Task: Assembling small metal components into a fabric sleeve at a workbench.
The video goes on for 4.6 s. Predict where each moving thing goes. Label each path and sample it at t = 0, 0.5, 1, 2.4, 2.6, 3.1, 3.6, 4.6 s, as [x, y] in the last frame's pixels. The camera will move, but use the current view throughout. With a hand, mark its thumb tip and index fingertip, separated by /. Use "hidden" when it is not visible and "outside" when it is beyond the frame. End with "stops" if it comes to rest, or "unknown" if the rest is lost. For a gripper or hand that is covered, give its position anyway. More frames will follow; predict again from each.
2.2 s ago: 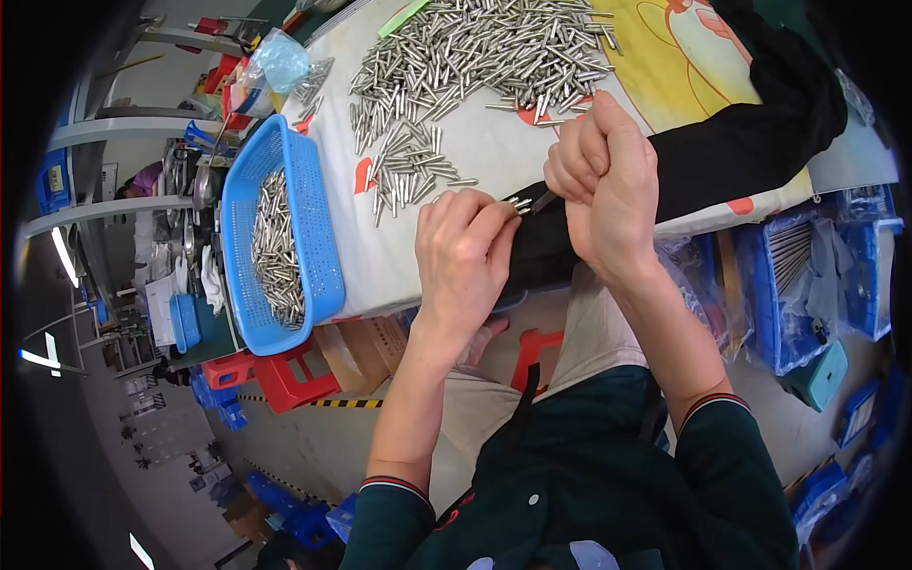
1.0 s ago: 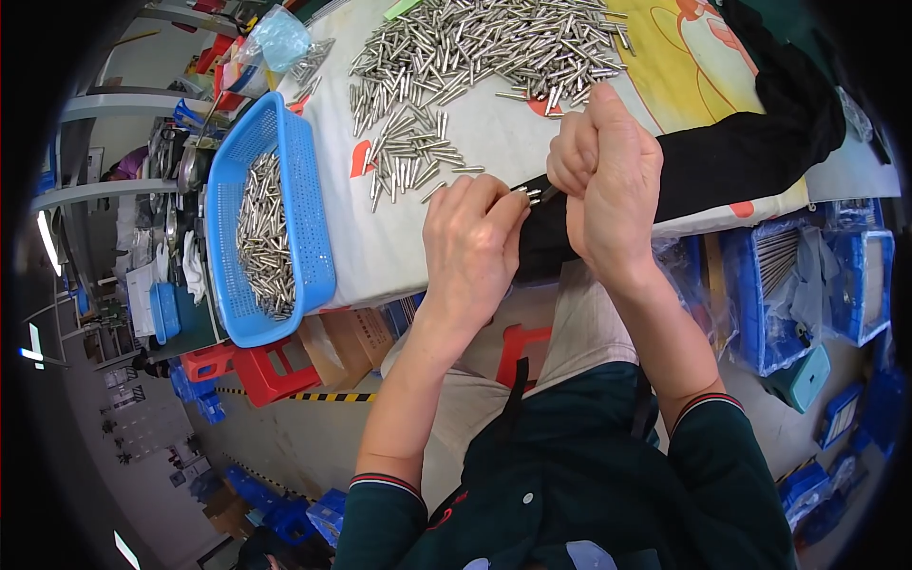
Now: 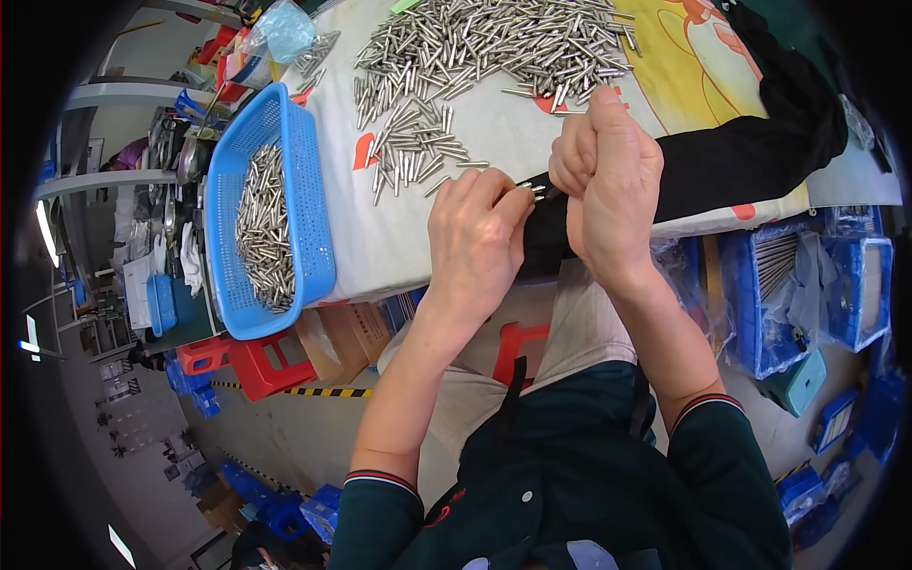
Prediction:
flat metal hand tool: [551, 191] [555, 191] [550, 192] [550, 175] [547, 176] [542, 175] [539, 176] [575, 173]
left hand: [521, 207]/[523, 201] [519, 207]/[521, 198] [517, 206]/[521, 199] [509, 209]/[506, 197] [508, 208]/[507, 197] [510, 208]/[508, 196] [513, 209]/[511, 199] [518, 209]/[524, 182]
right hand: [601, 90]/[595, 161] [612, 88]/[609, 158] [602, 90]/[599, 164] [623, 81]/[615, 153] [615, 80]/[610, 150] [600, 74]/[603, 145] [591, 68]/[592, 141] [653, 96]/[649, 149]

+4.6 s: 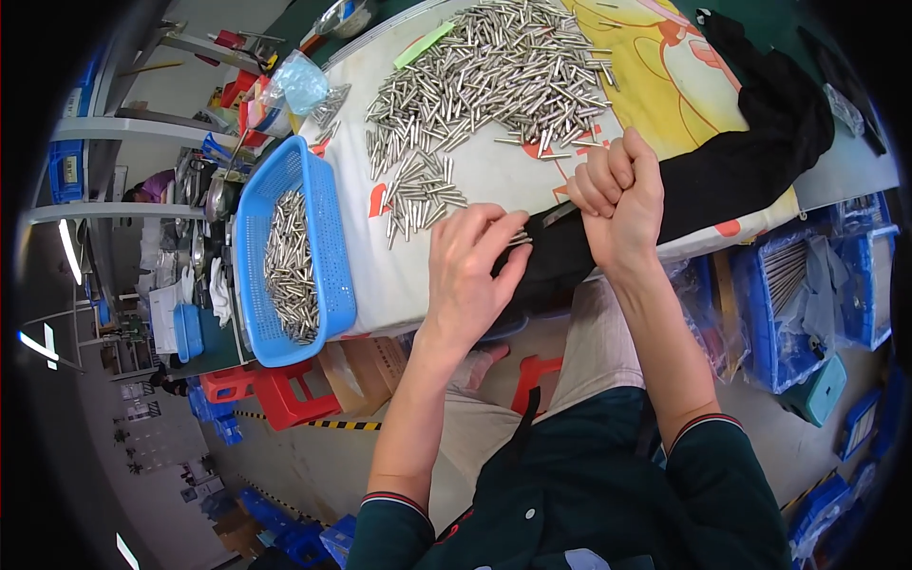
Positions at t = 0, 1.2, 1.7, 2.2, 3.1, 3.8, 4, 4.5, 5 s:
flat metal hand tool: [560, 212] hidden hidden [557, 217] [546, 220] [528, 222] [533, 220] [546, 215] [540, 216]
small bunch of metal pins: hidden [482, 157] [487, 162] [514, 224] [528, 231] stops
left hand: [514, 249]/[516, 224] [472, 162]/[473, 156] [476, 168]/[476, 163] [499, 226]/[498, 220] [512, 241]/[511, 238] [513, 238]/[509, 235] [511, 235]/[508, 230] stops

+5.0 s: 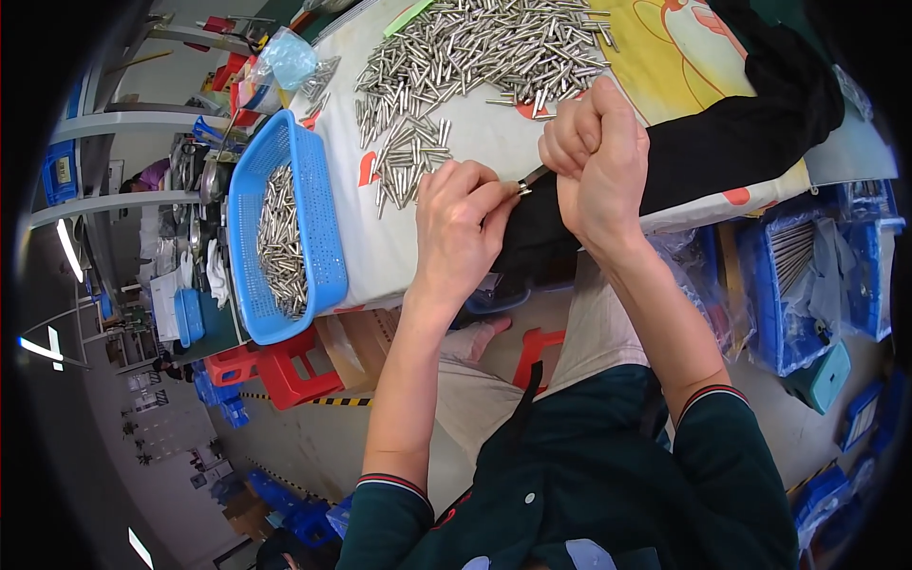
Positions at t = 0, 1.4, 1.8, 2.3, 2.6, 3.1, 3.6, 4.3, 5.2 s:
right hand: [601, 77]/[599, 145] [582, 74]/[591, 144] unknown

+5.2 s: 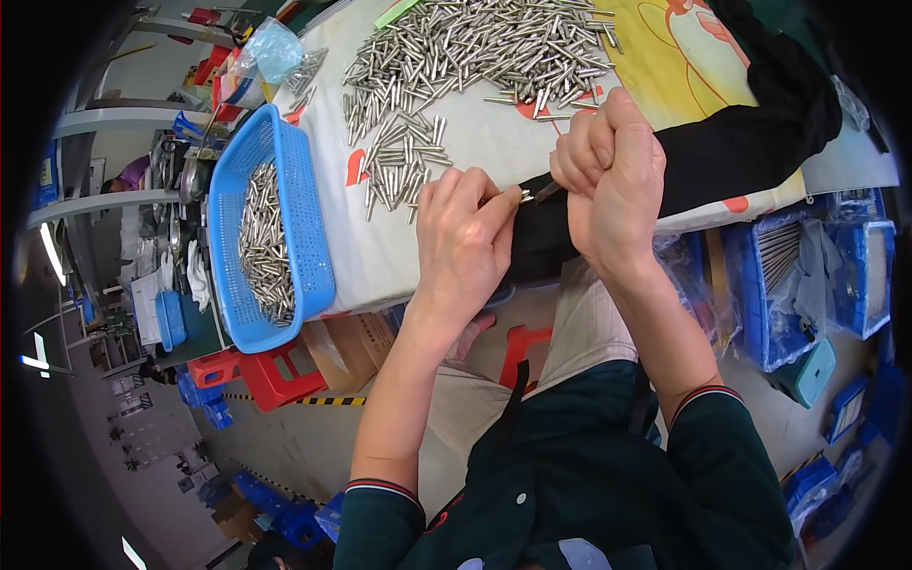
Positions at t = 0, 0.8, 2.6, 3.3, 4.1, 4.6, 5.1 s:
flat metal hand tool: [549, 190] hidden [575, 180] [573, 182] [570, 184] [549, 180] [547, 179]
small bunch of metal pins: hidden hidden hidden [428, 93] [531, 203] stops
left hand: [506, 208]/[512, 197] [506, 207]/[512, 197] [415, 103]/[422, 91] [417, 99]/[419, 90] [510, 214]/[515, 201] stops
right hand: [619, 92]/[610, 162] [539, 98]/[549, 166] [656, 96]/[656, 154] unknown

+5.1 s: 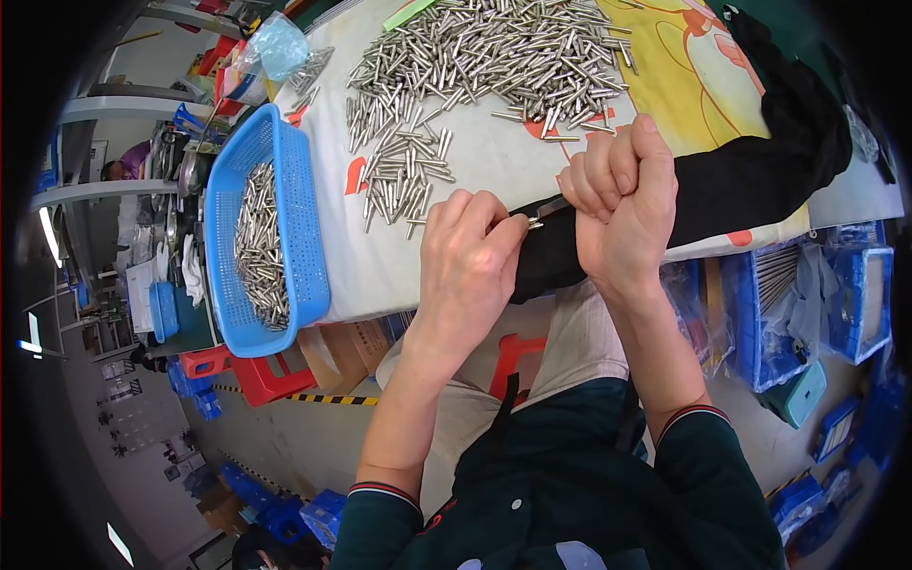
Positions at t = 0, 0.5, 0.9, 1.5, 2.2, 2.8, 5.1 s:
flat metal hand tool: [553, 207] [540, 213] [561, 217] [556, 220] [573, 209] [584, 201] [580, 209]
left hand: [513, 234]/[518, 222] [513, 238]/[519, 228] [514, 234]/[516, 229] [515, 233]/[517, 228] [514, 235]/[518, 230] [511, 224]/[517, 215] [430, 124]/[425, 118]
right hand: [646, 114]/[626, 191] [597, 126]/[586, 203] [648, 121]/[633, 202] [643, 122]/[628, 202] [590, 135]/[582, 215] [670, 117]/[665, 176] [672, 128]/[664, 188]

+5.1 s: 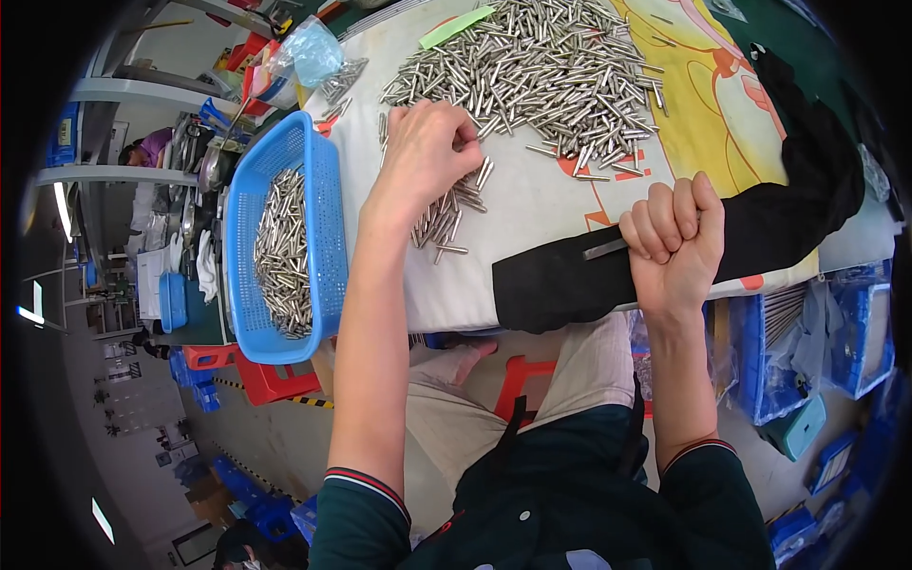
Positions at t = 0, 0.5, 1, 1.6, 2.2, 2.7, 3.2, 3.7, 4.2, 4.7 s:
flat metal hand tool: [606, 248] [592, 266] [575, 261] [568, 262] [569, 255] [593, 249] [591, 249] [590, 249] [590, 249] [594, 268]
tapered metal pin: [479, 140] [547, 266] [548, 264] [549, 265] [548, 260] [442, 228] hidden hidden hidden hidden
tapered metal pin: hidden hidden hidden hidden hidden hidden [491, 125] [521, 189] [562, 278] [562, 275]
left hand: [464, 149]/[459, 142] [526, 271]/[528, 267] [528, 269]/[530, 266] [531, 270]/[531, 265] [528, 266]/[534, 262] [450, 224]/[449, 222] [478, 132]/[479, 118] [512, 202]/[512, 187] [545, 282]/[546, 279] [545, 282]/[546, 277]
right hand: [698, 175]/[686, 233] [699, 197]/[677, 269] [658, 178]/[639, 255] [635, 171]/[622, 247] [627, 153]/[630, 221] [677, 171]/[669, 228] unknown

